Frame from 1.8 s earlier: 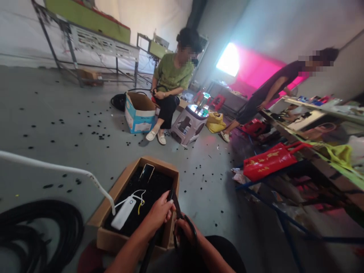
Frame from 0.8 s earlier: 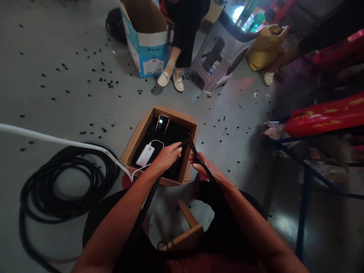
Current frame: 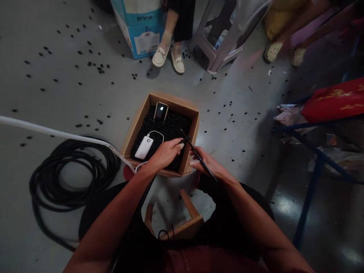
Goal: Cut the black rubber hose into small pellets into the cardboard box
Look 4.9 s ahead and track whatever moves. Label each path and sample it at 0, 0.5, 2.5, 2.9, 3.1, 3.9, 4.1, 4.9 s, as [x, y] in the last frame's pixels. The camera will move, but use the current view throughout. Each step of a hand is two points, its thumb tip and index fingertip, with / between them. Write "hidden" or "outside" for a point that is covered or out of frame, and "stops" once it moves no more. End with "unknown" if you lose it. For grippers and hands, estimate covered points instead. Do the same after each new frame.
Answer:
black rubber hose: [148, 190] [149, 187] [160, 186] [174, 185] [175, 187] [153, 187] [152, 187] [150, 189]
large black scissors: [196, 153] [193, 156] hidden [206, 147] [209, 146] [199, 148] [197, 152] [196, 154]
left hand: [183, 144]/[186, 140] [182, 147]/[184, 149] [185, 159]/[188, 158] [198, 163]/[198, 151] [199, 164]/[200, 156] [183, 142]/[183, 139] [182, 142]/[183, 139] [184, 147]/[187, 144]
right hand: [189, 162]/[189, 151] [192, 163]/[190, 160] unknown

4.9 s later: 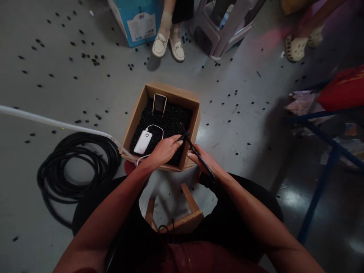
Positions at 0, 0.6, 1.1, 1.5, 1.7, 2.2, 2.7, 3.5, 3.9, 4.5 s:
black rubber hose: [144, 187] [143, 188] [152, 180] [156, 180] [151, 180] [150, 181] [150, 180] [148, 182] [147, 183] [146, 185]
large black scissors: [194, 149] [190, 153] [196, 147] [197, 143] [195, 144] [193, 148] [194, 149] [192, 151] [190, 154] [190, 155]
left hand: [181, 142]/[184, 138] [177, 145]/[178, 146] [177, 146]/[181, 145] [180, 141]/[180, 132] [179, 136]/[181, 134] [180, 138]/[183, 137] [181, 139]/[184, 138] [181, 142]/[183, 140] [179, 144]/[181, 148] [178, 147]/[176, 153]
right hand: [188, 155]/[188, 151] [190, 160]/[189, 159] [193, 154]/[193, 154] [192, 150]/[192, 146] [190, 151]/[190, 145] [187, 156]/[188, 149] [188, 159]/[188, 151] [189, 157]/[189, 153] [191, 160]/[188, 157] [191, 160]/[190, 159]

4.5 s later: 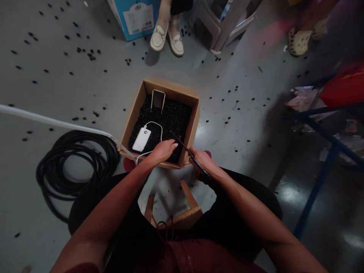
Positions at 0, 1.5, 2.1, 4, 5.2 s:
black rubber hose: [144, 182] [151, 179] stops
large black scissors: [188, 152] [193, 146] stops
left hand: [176, 144]/[174, 150] [180, 137]/[183, 139] [179, 140]/[182, 138] [178, 146]/[178, 145] [178, 138]/[180, 134]
right hand: [190, 157]/[188, 157] [186, 155]/[188, 146] [189, 154]/[188, 151] [195, 153]/[191, 149] [186, 154]/[189, 145]

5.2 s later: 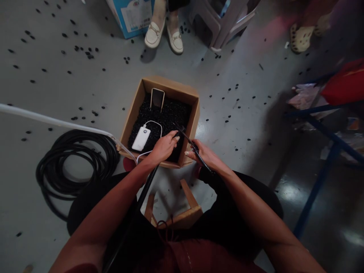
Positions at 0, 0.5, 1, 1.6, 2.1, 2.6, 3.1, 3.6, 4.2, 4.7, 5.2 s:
black rubber hose: [151, 179] [150, 179] [147, 181] [144, 182] [156, 177] [151, 177] [148, 179] [148, 180] [147, 180] [145, 181] [144, 182]
large black scissors: [193, 146] [193, 147] [190, 150] [189, 153] [198, 140] [196, 142] [194, 145] [193, 145] [191, 148] [188, 152] [188, 152]
left hand: [178, 137]/[180, 133] [179, 140]/[181, 136] [177, 142]/[179, 141] [174, 145]/[173, 148] [179, 143]/[181, 140] [178, 134]/[178, 127] [178, 134]/[180, 133] [181, 137]/[184, 137] [179, 140]/[181, 139] [176, 144]/[176, 150] [175, 145]/[174, 149]
right hand: [185, 153]/[188, 145] [186, 152]/[187, 148] [190, 156]/[187, 154] [189, 158]/[188, 157] [195, 146]/[194, 141] [190, 148]/[192, 140] [187, 153]/[189, 144] [186, 155]/[188, 145] [191, 154]/[188, 151] [189, 157]/[187, 155] [189, 158]/[186, 158]

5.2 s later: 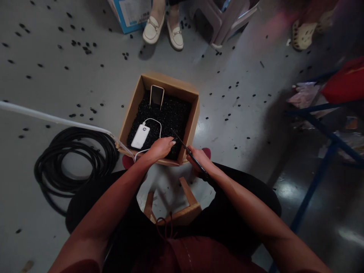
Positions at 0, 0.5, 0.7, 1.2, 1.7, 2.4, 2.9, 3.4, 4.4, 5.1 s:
black rubber hose: [143, 179] [151, 175] [155, 174] [148, 176] [145, 178] [145, 180] [144, 180] [144, 180] [150, 176] [147, 178]
large black scissors: [188, 150] [195, 141] [198, 137] [196, 138] [193, 143] [191, 145] [189, 148] [189, 148] [194, 142] [192, 145]
left hand: [174, 142]/[173, 147] [175, 139]/[179, 138] [178, 137]/[181, 131] [177, 130]/[177, 126] [178, 132]/[178, 139] [179, 136]/[180, 140] [176, 139]/[174, 143] [175, 140]/[174, 140] [178, 133]/[180, 132] [179, 139]/[183, 142]
right hand: [188, 156]/[185, 155] [193, 146]/[191, 143] [195, 142]/[192, 141] [191, 143]/[191, 140] [185, 149]/[188, 141] [189, 150]/[188, 147] [189, 151]/[188, 151] [189, 152]/[189, 153] [186, 149]/[189, 141] [187, 150]/[187, 146]

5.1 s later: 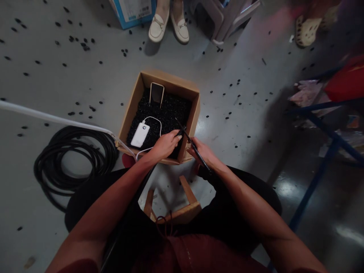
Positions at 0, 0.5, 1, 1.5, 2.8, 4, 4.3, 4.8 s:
black rubber hose: [147, 177] [145, 179] [144, 179] [155, 174] [145, 176] [153, 172] [152, 173] [148, 175]
large black scissors: [192, 143] [189, 147] [189, 148] [200, 135] [191, 144] [195, 138] [195, 138] [193, 142]
left hand: [179, 137]/[183, 140] [177, 140]/[177, 143] [176, 140]/[176, 145] [180, 136]/[182, 130] [179, 136]/[178, 141] [177, 139]/[179, 138] [178, 133]/[179, 127] [178, 133]/[179, 137]
right hand: [188, 149]/[187, 145] [189, 151]/[187, 151] [190, 152]/[189, 151] [194, 140]/[195, 137] [186, 149]/[187, 145] [194, 144]/[192, 140] [191, 143]/[192, 140] [186, 149]/[190, 144]

